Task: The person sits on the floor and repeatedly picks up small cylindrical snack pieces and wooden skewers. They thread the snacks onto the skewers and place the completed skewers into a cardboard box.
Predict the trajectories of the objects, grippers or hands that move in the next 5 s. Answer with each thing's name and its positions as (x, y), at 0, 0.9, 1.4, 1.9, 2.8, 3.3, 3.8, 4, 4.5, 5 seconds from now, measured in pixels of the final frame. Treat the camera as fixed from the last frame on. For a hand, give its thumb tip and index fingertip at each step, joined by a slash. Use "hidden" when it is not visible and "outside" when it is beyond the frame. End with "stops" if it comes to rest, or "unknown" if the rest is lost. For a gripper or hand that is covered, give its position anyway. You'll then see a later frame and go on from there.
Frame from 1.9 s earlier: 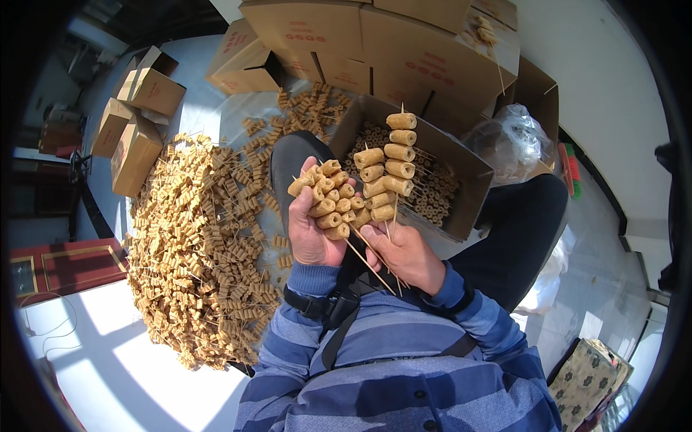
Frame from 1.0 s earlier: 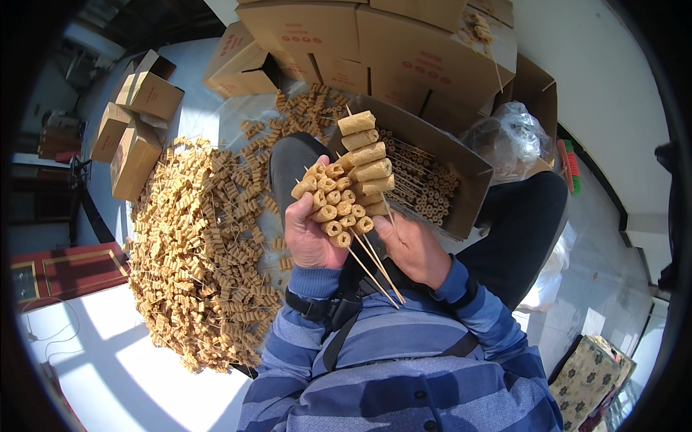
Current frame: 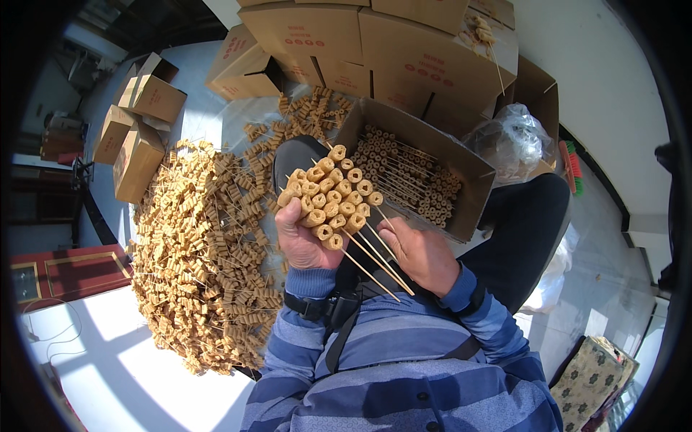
bundle of snack skewers: (330, 198) (343, 201) (375, 183) (428, 145) (441, 192) stops
left hand: (290, 201)/(317, 169) (307, 198)/(337, 171) (358, 194)/(372, 170) (441, 151)/(422, 122) (431, 199)/(463, 174) (430, 202)/(458, 176) (436, 196)/(457, 175) (434, 195)/(453, 175) (432, 195)/(446, 177) (427, 181)/(439, 173)
right hand: (386, 236)/(388, 228) (354, 256)/(381, 185) (373, 228)/(402, 178) (423, 227)/(445, 192) (406, 255)/(411, 233) (403, 254)/(408, 233) stops

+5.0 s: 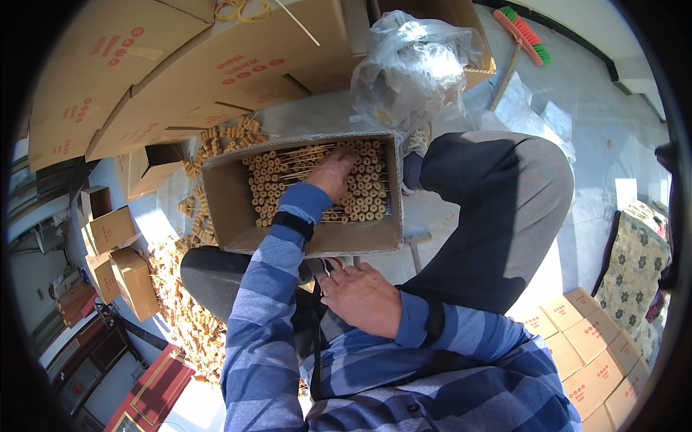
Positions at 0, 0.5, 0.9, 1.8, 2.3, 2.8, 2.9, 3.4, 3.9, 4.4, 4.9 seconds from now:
single snack skewer: hidden hidden hidden (290, 159) (286, 164) (266, 161) (269, 160) (263, 156) stops
left hand: (343, 172)/(351, 153) (228, 229)/(222, 211) (220, 301)/(212, 286) (218, 311)/(210, 298) (242, 249)/(236, 232) (240, 238)/(234, 224) (244, 236)/(238, 222) (260, 206)/(257, 200) (262, 203)/(260, 191) (273, 196)/(273, 175) (279, 192)/(274, 174)
right hand: (329, 303)/(326, 278) (328, 289)/(326, 268) (349, 172)/(342, 159) (355, 156)/(356, 151) (322, 155)/(326, 155) (299, 158)/(303, 154) (305, 158)/(310, 155) (333, 160)/(335, 162) (309, 166)/(309, 167) (341, 190)/(342, 193) (357, 157)/(364, 144)

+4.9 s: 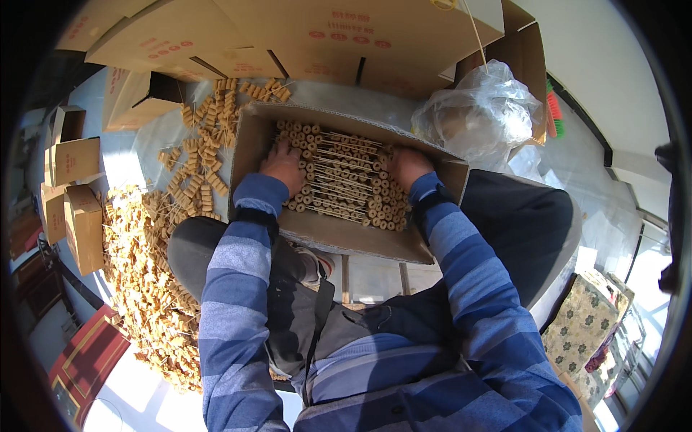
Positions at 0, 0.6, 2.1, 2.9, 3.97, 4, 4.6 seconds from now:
left hand: (297, 175)/(295, 152) (282, 158)/(276, 137) (268, 280)/(254, 264) (256, 266)/(251, 259) (245, 264)/(234, 264) (246, 263)/(236, 263) (250, 270)/(244, 265)
right hand: (385, 164)/(393, 154) (380, 174)/(390, 166) (385, 239)/(382, 221) (378, 239)/(375, 219) (378, 239)/(378, 221) stops

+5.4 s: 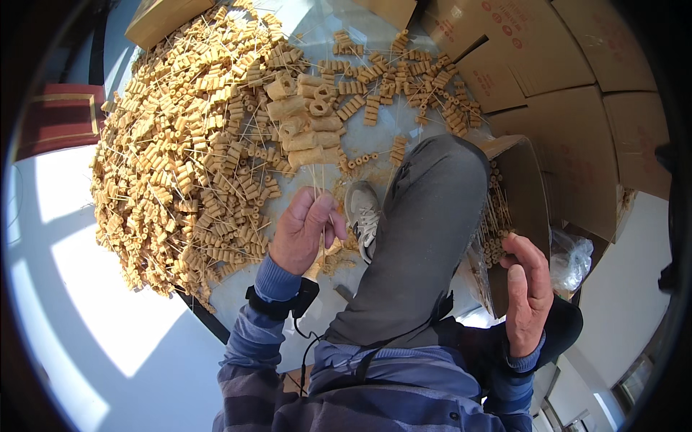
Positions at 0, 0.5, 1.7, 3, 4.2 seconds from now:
bunch of snack skewers: (306, 121) (582, 242) (553, 228) (544, 314) (528, 313)
bundle of snack skewers: hidden hidden (291, 191) (532, 320) (509, 324)
left hand: (331, 202)/(336, 213) (416, 220)/(423, 204) (295, 204)/(287, 187) (528, 354)/(527, 290) (512, 323)/(530, 282)
right hand: (506, 270)/(507, 243) (544, 260)/(513, 257) (510, 260)/(487, 245) (500, 339)/(488, 330) (497, 348)/(471, 333)

